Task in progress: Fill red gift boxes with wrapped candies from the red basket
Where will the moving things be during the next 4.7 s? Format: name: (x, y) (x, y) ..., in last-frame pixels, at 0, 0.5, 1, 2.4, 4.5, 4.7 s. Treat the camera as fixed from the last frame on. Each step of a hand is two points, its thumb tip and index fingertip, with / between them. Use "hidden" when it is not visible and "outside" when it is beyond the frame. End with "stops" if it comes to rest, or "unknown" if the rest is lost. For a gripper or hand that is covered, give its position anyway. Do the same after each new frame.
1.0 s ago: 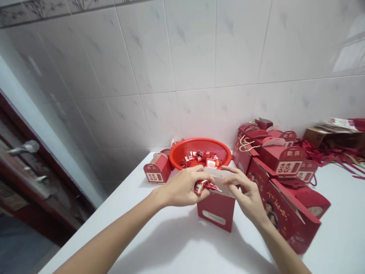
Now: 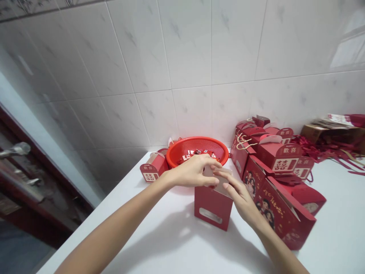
tall red gift box with window: (214, 202) (213, 204) (214, 202) (214, 213) hidden (342, 188)
handful of red wrapped candies: (210, 175) (215, 172) hidden (213, 231) hidden hidden
left hand: (221, 180)/(226, 172) (217, 176)/(234, 162) (209, 178)/(222, 168) (204, 187)/(205, 174) (204, 187)/(204, 196) (207, 193)/(206, 201)
right hand: (221, 182)/(212, 172) (222, 182)/(212, 174) (222, 182)/(213, 173) (219, 183)/(216, 186) unknown

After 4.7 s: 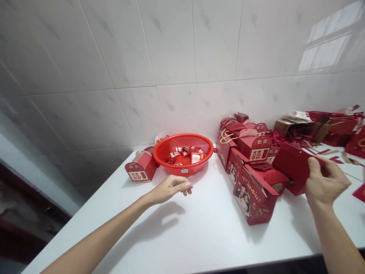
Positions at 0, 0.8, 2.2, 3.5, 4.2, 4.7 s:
tall red gift box with window: (297, 169) (287, 170) stops
small red double-happiness gift box: (141, 167) (143, 167) (187, 188) (190, 196) stops
left hand: (192, 184)/(191, 192) (142, 153)/(144, 152) (182, 195)/(191, 178) (185, 170)/(182, 169) (189, 154)/(187, 153) (185, 144)/(183, 149)

